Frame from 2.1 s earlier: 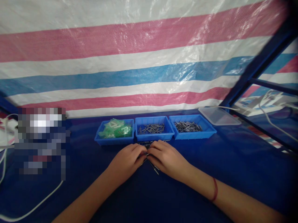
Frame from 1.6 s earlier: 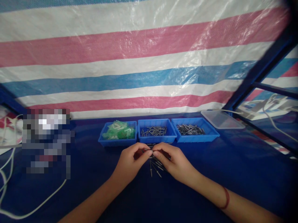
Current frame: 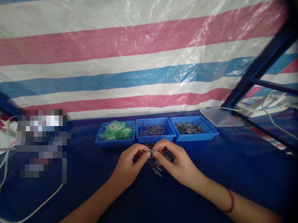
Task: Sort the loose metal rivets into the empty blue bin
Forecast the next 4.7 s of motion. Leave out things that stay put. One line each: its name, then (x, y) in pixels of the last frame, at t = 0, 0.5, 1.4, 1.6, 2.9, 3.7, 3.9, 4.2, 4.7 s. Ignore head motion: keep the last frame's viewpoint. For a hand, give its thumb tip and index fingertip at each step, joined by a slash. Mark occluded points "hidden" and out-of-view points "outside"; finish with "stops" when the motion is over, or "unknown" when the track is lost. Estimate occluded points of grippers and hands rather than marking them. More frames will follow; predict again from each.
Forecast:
metal rivet: hidden hidden (152, 154) (151, 153) (154, 149) hidden hidden hidden hidden
left hand: (149, 154)/(150, 154) (156, 176)/(156, 170) (150, 154)/(148, 151) (150, 153)/(148, 153) (149, 156)/(151, 151) (149, 160)/(150, 162) (148, 156)/(150, 158) (149, 154)/(148, 151) (148, 153)/(150, 152)
right hand: (156, 154)/(155, 153) (190, 123)/(188, 119) (154, 154)/(154, 159) (154, 156)/(153, 160) (161, 149)/(159, 151) (160, 150)/(159, 148) (153, 158)/(150, 161) (153, 155)/(150, 158) (152, 156)/(151, 162)

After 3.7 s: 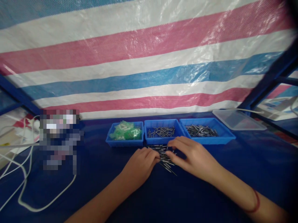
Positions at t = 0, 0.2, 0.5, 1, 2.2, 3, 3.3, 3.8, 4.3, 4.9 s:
metal rivet: hidden (159, 156) (160, 153) (159, 153) (166, 144) hidden hidden hidden hidden hidden
left hand: (159, 160)/(159, 162) (157, 156)/(160, 158) (159, 155)/(158, 151) (158, 153)/(159, 153) (159, 157)/(161, 154) (157, 160)/(160, 155) (157, 160)/(158, 159) (159, 157)/(161, 154) (159, 155)/(162, 153) (159, 155)/(160, 155)
right hand: (170, 151)/(169, 149) (163, 158)/(160, 161) (163, 155)/(160, 159) (162, 156)/(161, 163) (174, 144)/(173, 146) (171, 148)/(169, 148) (165, 159)/(162, 159) (165, 154)/(163, 156) (165, 151)/(164, 152) (167, 151)/(165, 151)

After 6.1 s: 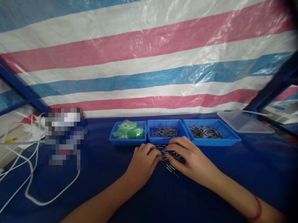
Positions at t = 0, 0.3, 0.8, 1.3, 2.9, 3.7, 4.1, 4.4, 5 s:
left hand: (160, 158)/(161, 158) (161, 155)/(162, 154) (163, 158)/(165, 153) (164, 157)/(166, 157) (164, 166)/(166, 165) (159, 157)/(161, 157) (161, 162)/(159, 158) (160, 159)/(159, 159) (162, 155)/(165, 154)

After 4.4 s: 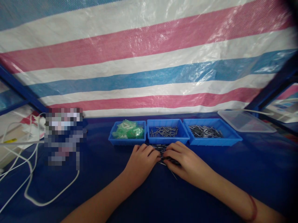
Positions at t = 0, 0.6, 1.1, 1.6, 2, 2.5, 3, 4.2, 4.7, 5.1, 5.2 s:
metal rivet: hidden (163, 150) (164, 150) (165, 150) (175, 137) (191, 128) hidden hidden hidden hidden hidden
metal rivet: hidden hidden hidden hidden hidden hidden (164, 154) (162, 154) (163, 152) (168, 148) (182, 133)
left hand: (160, 159)/(159, 159) (161, 155)/(164, 154) (160, 153)/(164, 154) (159, 153)/(160, 153) (165, 164)/(165, 153) (162, 161)/(163, 162) (163, 158)/(163, 157) (160, 153)/(161, 153) (159, 153)/(161, 152) (161, 156)/(161, 151) (162, 162)/(162, 152)
right hand: (166, 160)/(164, 162) (169, 152)/(167, 153) (169, 152)/(168, 153) (170, 151)/(167, 151) (184, 141)/(178, 140) (193, 132)/(192, 133) (167, 154)/(165, 156) (164, 157)/(162, 161) (165, 156)/(165, 158) (174, 149)/(173, 150) (190, 133)/(188, 135)

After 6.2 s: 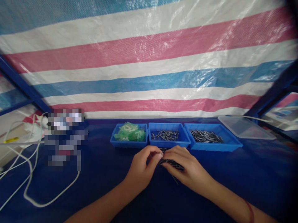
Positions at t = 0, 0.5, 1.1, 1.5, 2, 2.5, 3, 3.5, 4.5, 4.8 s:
metal rivet: (162, 157) (167, 158) (167, 157) (167, 156) (174, 143) hidden hidden hidden hidden hidden
left hand: (159, 155)/(162, 156) (166, 162)/(168, 166) (167, 162)/(169, 167) (165, 161)/(167, 163) (166, 164)/(164, 153) (162, 166)/(163, 166) (163, 161)/(164, 161) (160, 156)/(162, 154) (163, 158)/(165, 158) (164, 160)/(166, 159)
right hand: (165, 165)/(161, 163) (171, 157)/(171, 159) (171, 158)/(171, 159) (171, 158)/(169, 158) (181, 147)/(179, 148) (205, 131)/(206, 132) (170, 163)/(167, 165) (167, 165)/(166, 168) stops

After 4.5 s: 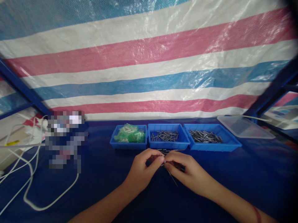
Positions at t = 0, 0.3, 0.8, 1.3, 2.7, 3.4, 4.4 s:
metal rivet: hidden hidden hidden hidden (166, 155) (185, 138) hidden
left hand: (162, 159)/(164, 159) (163, 160)/(165, 159) (162, 159)/(164, 158) (162, 168)/(163, 163) (164, 160)/(165, 163) (165, 167)/(166, 160) (162, 161)/(165, 161)
right hand: (166, 164)/(165, 170) (165, 164)/(166, 169) (171, 155)/(170, 158) (210, 133)/(213, 136) (170, 157)/(168, 159) (192, 142)/(192, 145) (170, 162)/(168, 166)

